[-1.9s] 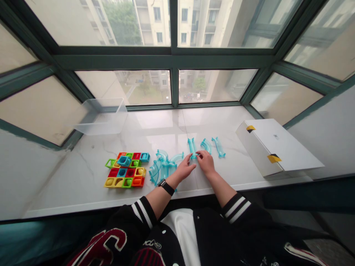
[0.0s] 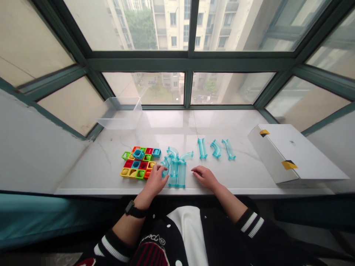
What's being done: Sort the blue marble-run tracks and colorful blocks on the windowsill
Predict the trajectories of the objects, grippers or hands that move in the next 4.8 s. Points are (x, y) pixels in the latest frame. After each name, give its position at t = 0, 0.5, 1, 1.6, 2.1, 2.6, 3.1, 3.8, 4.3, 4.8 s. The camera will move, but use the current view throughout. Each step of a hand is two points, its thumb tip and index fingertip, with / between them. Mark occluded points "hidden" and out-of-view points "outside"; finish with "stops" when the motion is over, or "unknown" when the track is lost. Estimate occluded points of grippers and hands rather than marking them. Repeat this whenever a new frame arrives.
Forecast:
curved blue track: (166, 167) (166, 167) (168, 162) (193, 157) (206, 151) (218, 147) stops
left hand: (167, 175)/(167, 170) (166, 176)/(167, 170) (171, 171)/(168, 165) (201, 168)/(199, 157) (208, 166)/(208, 154) (219, 161)/(218, 149) (220, 160)/(216, 149) (220, 160)/(216, 148) (221, 160)/(216, 148) (209, 160)/(206, 149)
right hand: (194, 172)/(191, 172) (195, 172)/(192, 172) (196, 171)/(193, 171) (200, 170)/(196, 164) (209, 164)/(208, 159) (222, 155)/(219, 154) (221, 153)/(218, 152) (220, 153)/(217, 151) (219, 154)/(216, 151) (221, 159)/(223, 155)

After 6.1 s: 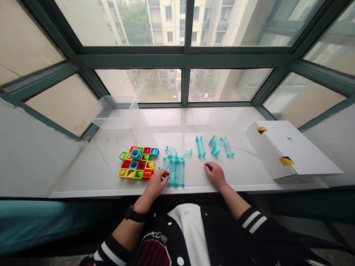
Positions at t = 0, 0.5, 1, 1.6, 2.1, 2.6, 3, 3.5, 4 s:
wavy blue track: (173, 167) (172, 166) (169, 165) (170, 164) (171, 165) (168, 164) (165, 162) (165, 160) (181, 163)
left hand: (169, 176)/(170, 176) (167, 176)/(171, 174) (162, 169)/(165, 168) (166, 171)/(167, 169) (167, 173)/(167, 171) (163, 169)/(161, 168) (159, 168)/(159, 167) (158, 168)/(160, 166) (179, 173)/(180, 171)
right hand: (207, 166)/(204, 166) (207, 166)/(204, 166) (207, 166)/(204, 166) (207, 166)/(204, 166) (207, 166)/(204, 166) (207, 166)/(204, 166) (207, 166)/(204, 166) (207, 166)/(204, 166) (191, 178)/(186, 167)

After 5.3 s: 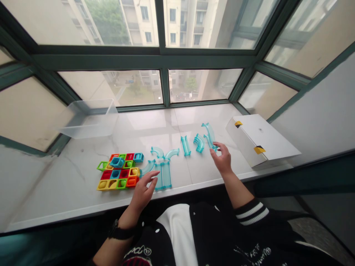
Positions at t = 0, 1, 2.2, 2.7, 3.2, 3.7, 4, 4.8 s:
wavy blue track: (210, 135) (210, 141) stops
curved blue track: (149, 167) (149, 167) (149, 167) (149, 167) (149, 167) (149, 167) (148, 166) (174, 163)
left hand: (157, 178)/(160, 173) (155, 178)/(158, 174) (154, 178)/(157, 174) (155, 178)/(157, 174) (154, 179)/(155, 176) (150, 179)/(151, 175) (152, 180)/(151, 174) (176, 184)/(179, 171)
right hand: (212, 150)/(213, 145) (211, 147)/(211, 146) (212, 151)/(212, 147) (212, 152)/(212, 147) (210, 159)/(207, 156) (189, 170)/(186, 170) (190, 170)/(187, 170) (180, 177)/(173, 166)

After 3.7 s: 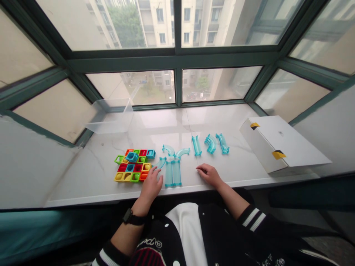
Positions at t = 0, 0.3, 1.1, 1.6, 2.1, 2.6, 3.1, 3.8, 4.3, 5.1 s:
curved blue track: (161, 163) (160, 162) (186, 161) (189, 164) (201, 150) (214, 141) (212, 140) (211, 142) stops
left hand: (161, 175)/(162, 171) (162, 176)/(162, 170) (187, 182)/(190, 169) (184, 176)/(185, 168) (200, 161)/(201, 157) (211, 152)/(214, 147) (211, 150)/(210, 141) (211, 152)/(209, 142) (211, 152)/(209, 143) (179, 153)/(178, 146)
right hand: (199, 170)/(196, 170) (200, 170)/(197, 170) (190, 175)/(184, 165) (190, 177)/(191, 169) (202, 166)/(202, 154) (218, 152)/(215, 147) (215, 147)/(213, 144) (215, 148)/(212, 145) (215, 149)/(211, 145) (217, 150)/(215, 142)

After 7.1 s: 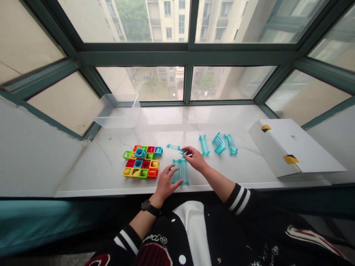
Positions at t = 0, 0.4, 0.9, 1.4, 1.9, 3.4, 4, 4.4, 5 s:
curved blue track: (174, 147) (172, 150) (183, 158) (191, 154) (199, 153) (225, 138) stops
curved blue track: (184, 154) (182, 158) (181, 166) stops
left hand: (181, 180)/(179, 169) (181, 178)/(176, 166) (176, 174)/(176, 165) stops
right hand: (184, 155)/(182, 151) (180, 158)/(181, 153) (188, 167)/(189, 162) (195, 167)/(195, 165) (204, 165)/(203, 164) (226, 146)/(224, 145) stops

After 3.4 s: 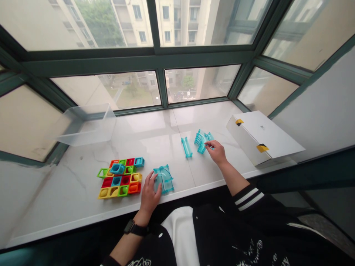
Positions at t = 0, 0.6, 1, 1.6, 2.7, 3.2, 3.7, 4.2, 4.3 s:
curved blue track: (165, 174) (165, 174) (165, 174) (165, 174) (165, 174) (168, 170) (178, 170) (175, 169) (174, 170)
right hand: (206, 145)/(204, 145) (206, 146)/(205, 146) (206, 147)/(205, 146) (207, 148)/(204, 144) (177, 181)/(171, 175) (178, 176)/(174, 177) (183, 180)/(179, 180) (177, 189)/(169, 182) (175, 190)/(167, 184)

